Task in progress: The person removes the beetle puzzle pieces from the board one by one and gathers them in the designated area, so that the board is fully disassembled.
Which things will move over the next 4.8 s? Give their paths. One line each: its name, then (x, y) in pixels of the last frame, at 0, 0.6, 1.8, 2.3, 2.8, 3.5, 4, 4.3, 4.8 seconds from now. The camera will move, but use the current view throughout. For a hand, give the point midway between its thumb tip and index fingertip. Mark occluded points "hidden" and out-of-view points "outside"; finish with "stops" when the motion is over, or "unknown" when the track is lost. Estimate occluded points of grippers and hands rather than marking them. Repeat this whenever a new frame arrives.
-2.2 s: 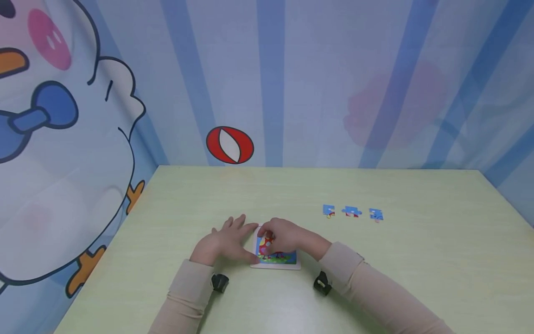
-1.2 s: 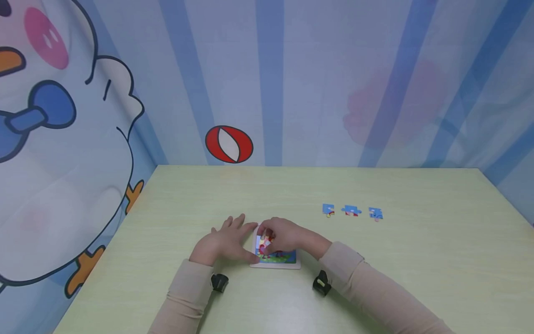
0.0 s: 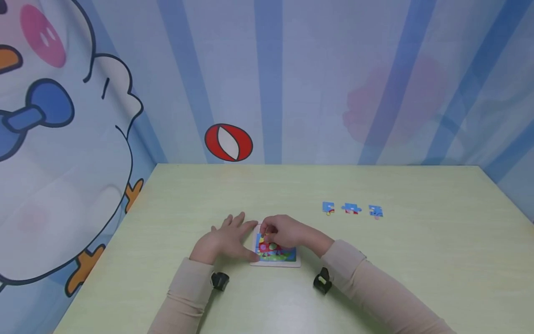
blue, yellow and red puzzle piece: (263, 238) (263, 239) (294, 231) (313, 231) (326, 227) (330, 229) stops
right hand: (264, 232) (264, 231) (294, 224) (310, 223) (322, 218) stops

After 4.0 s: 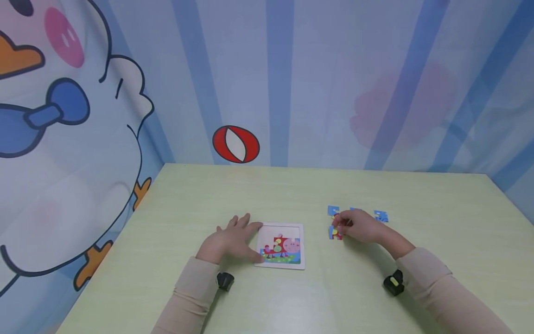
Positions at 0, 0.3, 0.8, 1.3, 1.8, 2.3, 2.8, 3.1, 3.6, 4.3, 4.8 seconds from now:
right hand: (329, 224) (330, 224) (329, 222) (317, 216) (300, 219) (284, 226) (278, 233) (277, 236) stops

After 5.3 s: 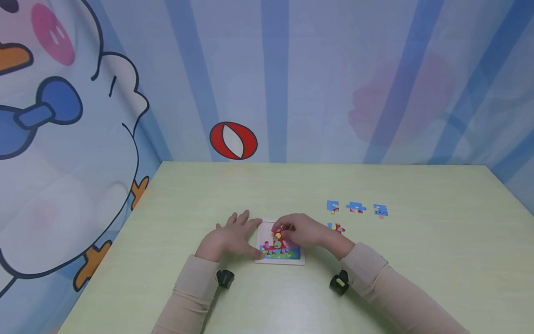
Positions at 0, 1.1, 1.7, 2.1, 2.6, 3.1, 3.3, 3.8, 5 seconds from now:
red spotted puzzle piece: (279, 237) (289, 232) (318, 227) (334, 228) (351, 229) (357, 230) stops
right hand: (276, 228) (288, 221) (315, 217) (329, 217) (342, 219) (347, 220) (349, 220) (349, 220) (336, 212)

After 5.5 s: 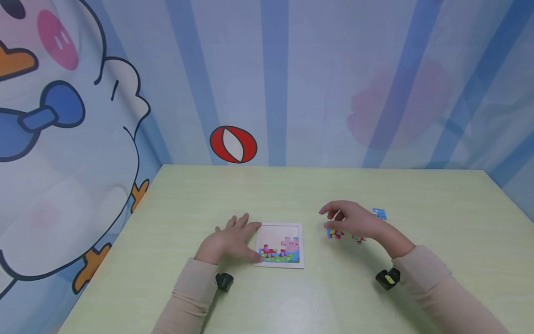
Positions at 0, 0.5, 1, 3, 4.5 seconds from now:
pink puzzle piece: (291, 243) (291, 243) (291, 243) (291, 241) (305, 237)
right hand: (318, 216) (299, 221) (289, 228) (287, 238) (304, 230)

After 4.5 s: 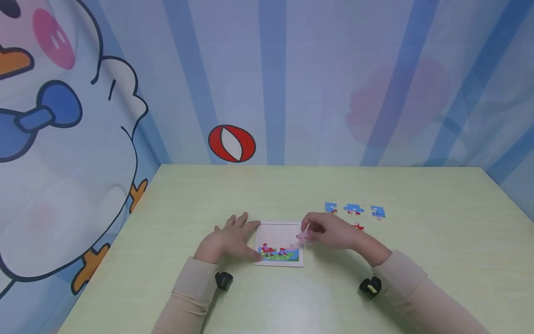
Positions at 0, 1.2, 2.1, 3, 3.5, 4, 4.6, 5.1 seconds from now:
pink puzzle piece: (305, 236) (363, 231) (384, 227) (383, 234) stops
right hand: (303, 229) (357, 225) (375, 222) (374, 226) (372, 224) (372, 224) (359, 218) (339, 219)

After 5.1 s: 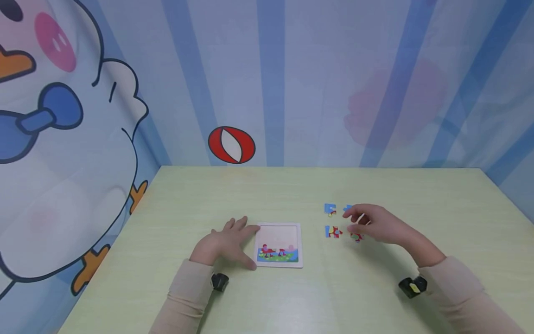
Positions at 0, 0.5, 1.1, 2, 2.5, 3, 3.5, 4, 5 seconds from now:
right hand: (339, 220) (312, 222) (285, 230) (264, 246) stops

